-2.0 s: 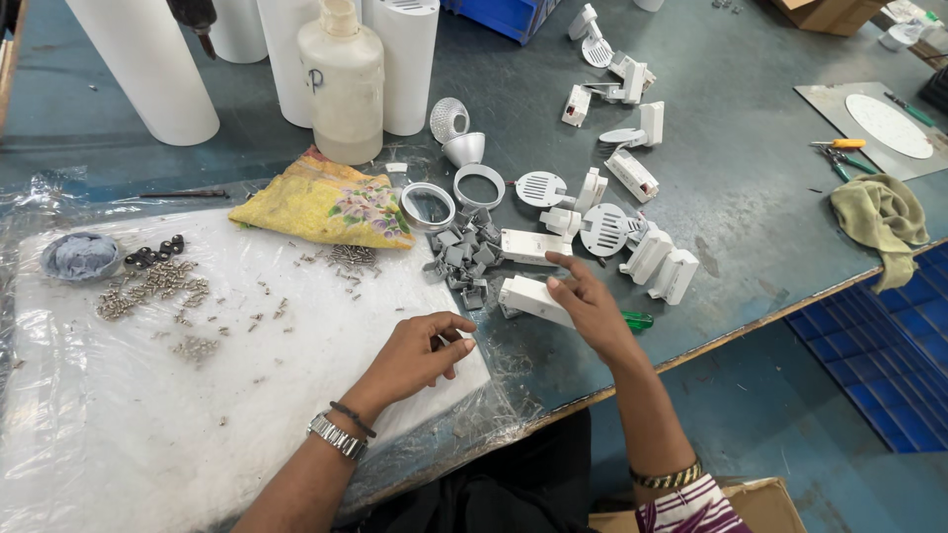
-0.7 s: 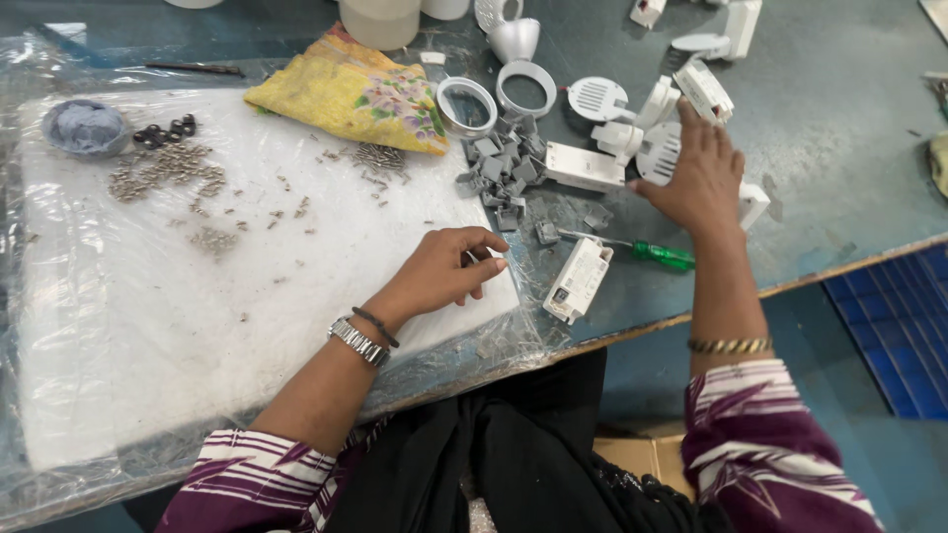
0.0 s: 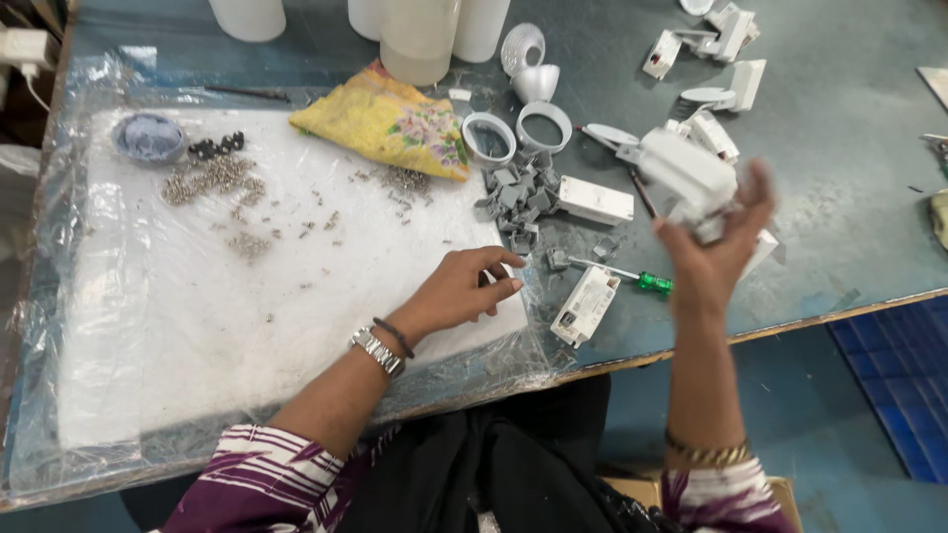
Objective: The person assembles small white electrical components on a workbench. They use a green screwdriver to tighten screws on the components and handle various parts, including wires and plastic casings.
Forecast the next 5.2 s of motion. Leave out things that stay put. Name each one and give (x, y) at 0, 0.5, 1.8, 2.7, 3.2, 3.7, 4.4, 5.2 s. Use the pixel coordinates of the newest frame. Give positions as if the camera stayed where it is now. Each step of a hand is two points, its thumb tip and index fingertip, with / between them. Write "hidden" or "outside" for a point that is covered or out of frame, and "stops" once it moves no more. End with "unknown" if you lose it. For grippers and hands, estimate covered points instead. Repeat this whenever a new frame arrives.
white rectangular LED driver: (585, 305) (585, 305) (585, 305) (582, 308) (556, 325) stops
white lamp mount with vented disc: (690, 181) (511, 320) (444, 309) (462, 286) (461, 296) (459, 309) stops
green screwdriver: (637, 278) (637, 278) (637, 278) (637, 278) (637, 278) (637, 278) (637, 278) (687, 293)
left hand: (518, 284)/(523, 261) (479, 341)/(484, 318) (508, 336)/(509, 308) (509, 333)/(521, 315) (512, 351)/(508, 341) (506, 373)/(501, 362) (508, 373)/(504, 362) (514, 378)/(504, 374)
right hand: (663, 231)/(736, 176) (506, 353)/(540, 266) (515, 320)/(530, 282) (556, 343)/(559, 309) (522, 371)/(538, 321) (514, 380)/(538, 327) (660, 318)/(669, 274) (687, 291)/(742, 252)

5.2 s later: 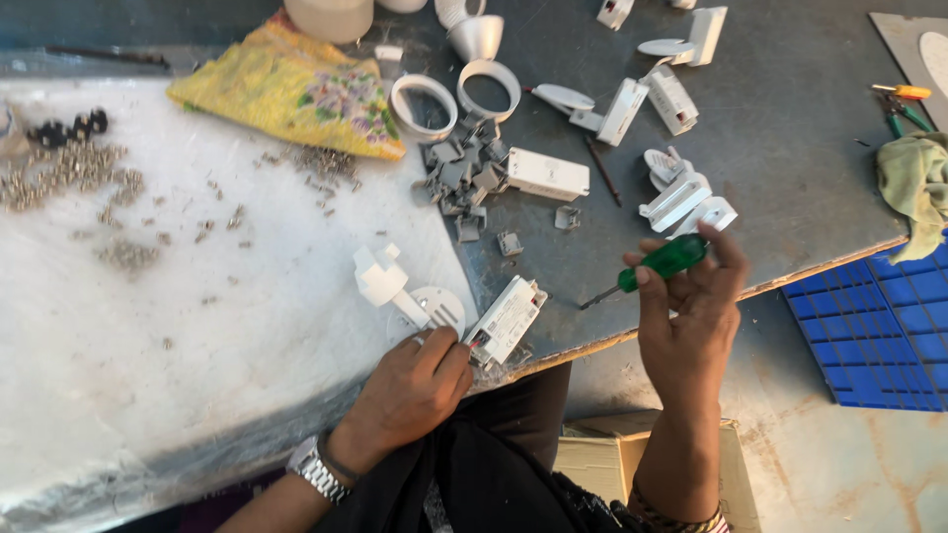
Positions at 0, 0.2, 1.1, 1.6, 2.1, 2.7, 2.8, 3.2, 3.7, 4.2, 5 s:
white lamp mount with vented disc: (410, 301) (416, 296) (422, 292) (422, 291) (422, 292) (423, 294) (428, 290) (427, 288) (426, 285) (424, 288) (430, 292)
green screwdriver: (646, 269) (653, 276) (620, 312) (592, 319) (589, 324) (572, 321) (568, 318) (623, 320) (609, 317) (608, 322) (628, 304)
left hand: (467, 370)/(457, 367) (470, 370)/(460, 369) (478, 365)/(469, 354) (477, 363)/(472, 344) (477, 365)/(472, 351) (476, 369)/(471, 356) (478, 368)/(473, 355) (474, 369)/(478, 350) (464, 360)/(470, 345) (476, 363)/(466, 356) (472, 373)/(480, 352)
right hand: (645, 270)/(702, 228) (644, 276)/(725, 232) (592, 317)/(710, 289) (559, 324)/(667, 300) (553, 329)/(651, 303) (533, 328)/(615, 289) (531, 326)/(610, 285) (585, 318)/(701, 312) (579, 315)/(694, 307) (576, 316)/(700, 317) (603, 296)/(723, 280)

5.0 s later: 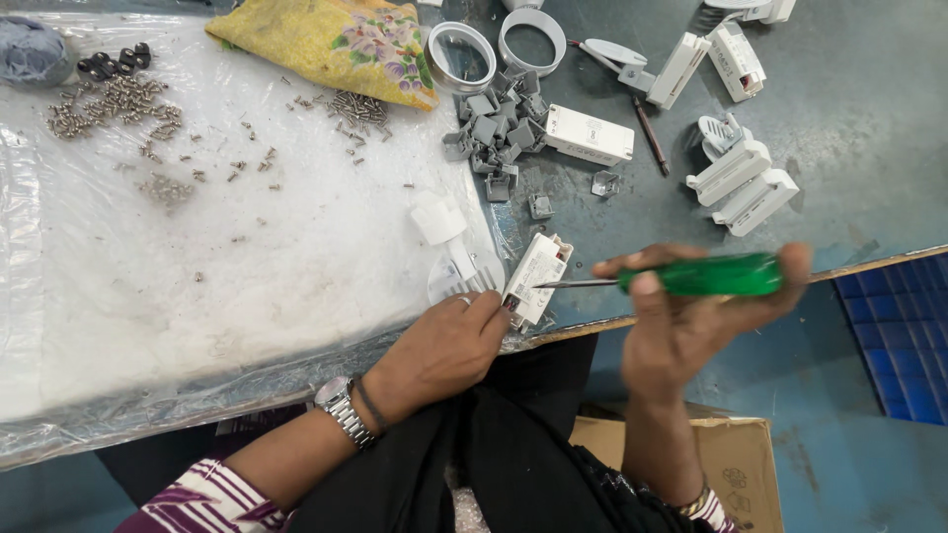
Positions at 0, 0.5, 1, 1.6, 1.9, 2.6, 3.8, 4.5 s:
white rectangular LED driver: (536, 278) (531, 285) (534, 322) (532, 323) (542, 318) stops
white lamp mount with vented disc: (456, 253) (456, 255) (456, 250) (472, 244) (472, 244) (473, 246) (477, 243) (473, 259)
green screwdriver: (664, 278) (564, 286) (555, 314) (556, 320) (688, 288) (734, 302) (625, 328) (622, 347)
right hand: (637, 267)/(776, 256) (554, 317)/(539, 249) (531, 345)/(545, 289) (529, 351)/(548, 295) (697, 284)/(703, 251) (683, 291)/(816, 285) (612, 327)/(679, 310) (604, 345)/(617, 324)

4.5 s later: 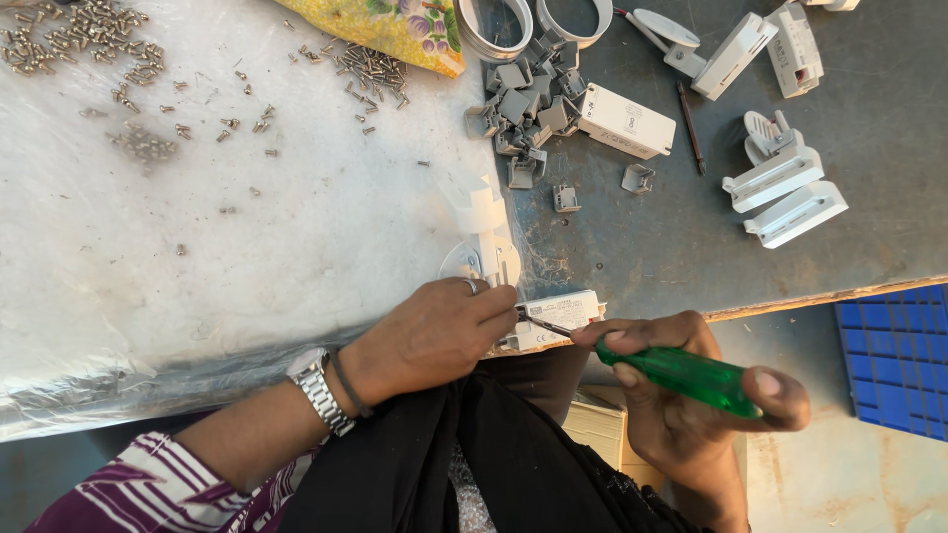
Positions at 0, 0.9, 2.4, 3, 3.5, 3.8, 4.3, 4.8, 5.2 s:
white rectangular LED driver: (557, 320) (557, 320) (553, 301) (567, 271) (581, 270) (577, 272) (580, 274) (573, 285) (587, 277)
white lamp mount with vented disc: (484, 246) (473, 244) (491, 215) (493, 213) (495, 216) (497, 217) (492, 218) (487, 235) (487, 223)
green screwdriver: (644, 364) (745, 364) (644, 225) stops
small grey plastic cap: (637, 178) (637, 178) hidden (585, 244) (569, 260) (566, 258) (549, 261) (546, 274) (552, 270)
left hand: (485, 334)/(501, 322) (491, 343)/(507, 307) (510, 327)/(507, 281) (517, 303)/(509, 272) (525, 303)/(526, 257) (525, 304)/(524, 260) (530, 321)/(544, 273) (519, 316)/(534, 286) (524, 311)/(535, 275)
right hand: (622, 357)/(641, 339) (711, 335)/(830, 369) (540, 261)/(550, 256) (582, 251)/(599, 243) (567, 275)/(577, 251) (573, 276)/(571, 241) (566, 274)/(558, 253) (555, 291)/(545, 269) (628, 261)/(642, 225)

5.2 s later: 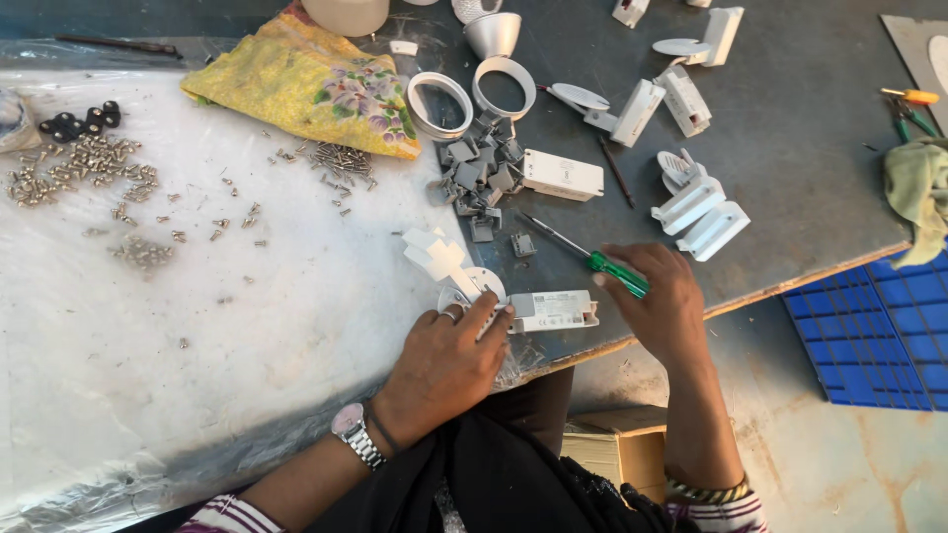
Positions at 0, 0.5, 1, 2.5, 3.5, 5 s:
white rectangular LED driver: (552, 311) (552, 311) (552, 311) (518, 313) (672, 65) (660, 45)
white lamp mount with vented disc: (458, 275) (458, 268) (459, 267) (444, 293) (685, 33) outside
green screwdriver: (594, 261) (593, 247) (726, 297) (611, 256) stops
white rectangular LED driver: (561, 175) (561, 175) (561, 175) (561, 175) (561, 175) (575, 191)
white lamp mount with vented disc: (607, 111) (607, 111) (607, 111) (607, 111) (607, 111) (337, 282)
left hand: (503, 350)/(508, 315) (504, 345)/(505, 311) (503, 342)/(503, 310) (465, 322)/(443, 275) (496, 300)/(480, 249) (379, 312)/(376, 264)
right hand: (586, 290)/(593, 257) (591, 255)/(597, 230) (722, 253)/(665, 306) (487, 324)/(498, 289) (643, 8)/outside (584, 159)/(579, 126)

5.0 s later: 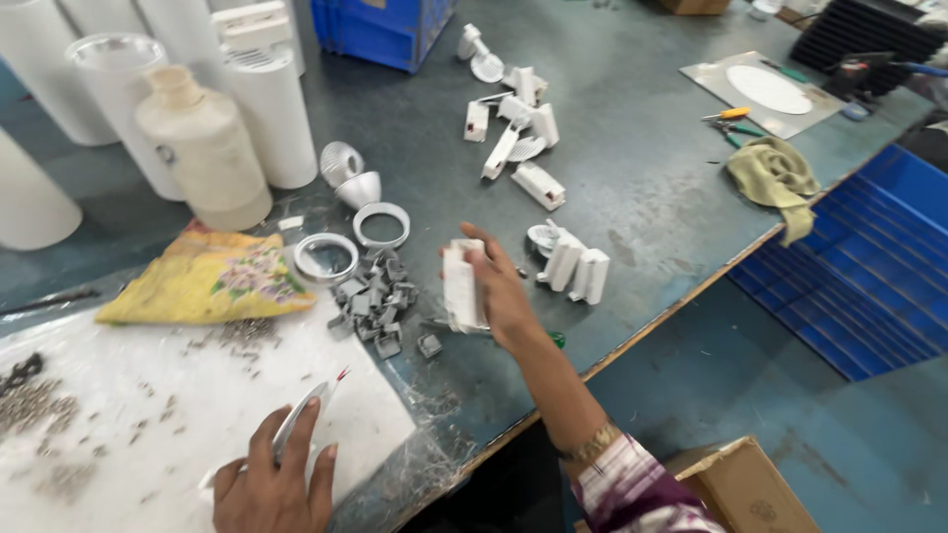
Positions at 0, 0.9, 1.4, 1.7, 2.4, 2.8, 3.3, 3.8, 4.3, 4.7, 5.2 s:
white rectangular LED driver: (464, 284) (467, 378) (472, 365) (472, 365) (472, 365) (472, 365) (472, 365) (466, 371) stops
white lamp mount with vented disc: (284, 437) (298, 438) (357, 416) (336, 414) (334, 400) (316, 454) (337, 402) (352, 395) (355, 389) stops
left hand: (329, 453)/(312, 407) (340, 442)/(321, 400) (368, 440)/(359, 367) (362, 421)/(352, 350) (357, 415)/(355, 380) (386, 445)/(387, 410) (400, 398)/(400, 388) (418, 412)/(426, 388) (424, 411)/(425, 387) (422, 419)/(431, 399) (431, 412)/(425, 402)
right hand: (465, 255)/(455, 231) (468, 354)/(473, 324) (403, 415)/(411, 396) (391, 421)/(395, 406) (397, 404)/(404, 396) (402, 420)/(410, 410) (415, 392)/(422, 382) (446, 405)/(443, 375) (445, 400)/(442, 367) (454, 402)/(449, 375) (451, 396)/(456, 377)

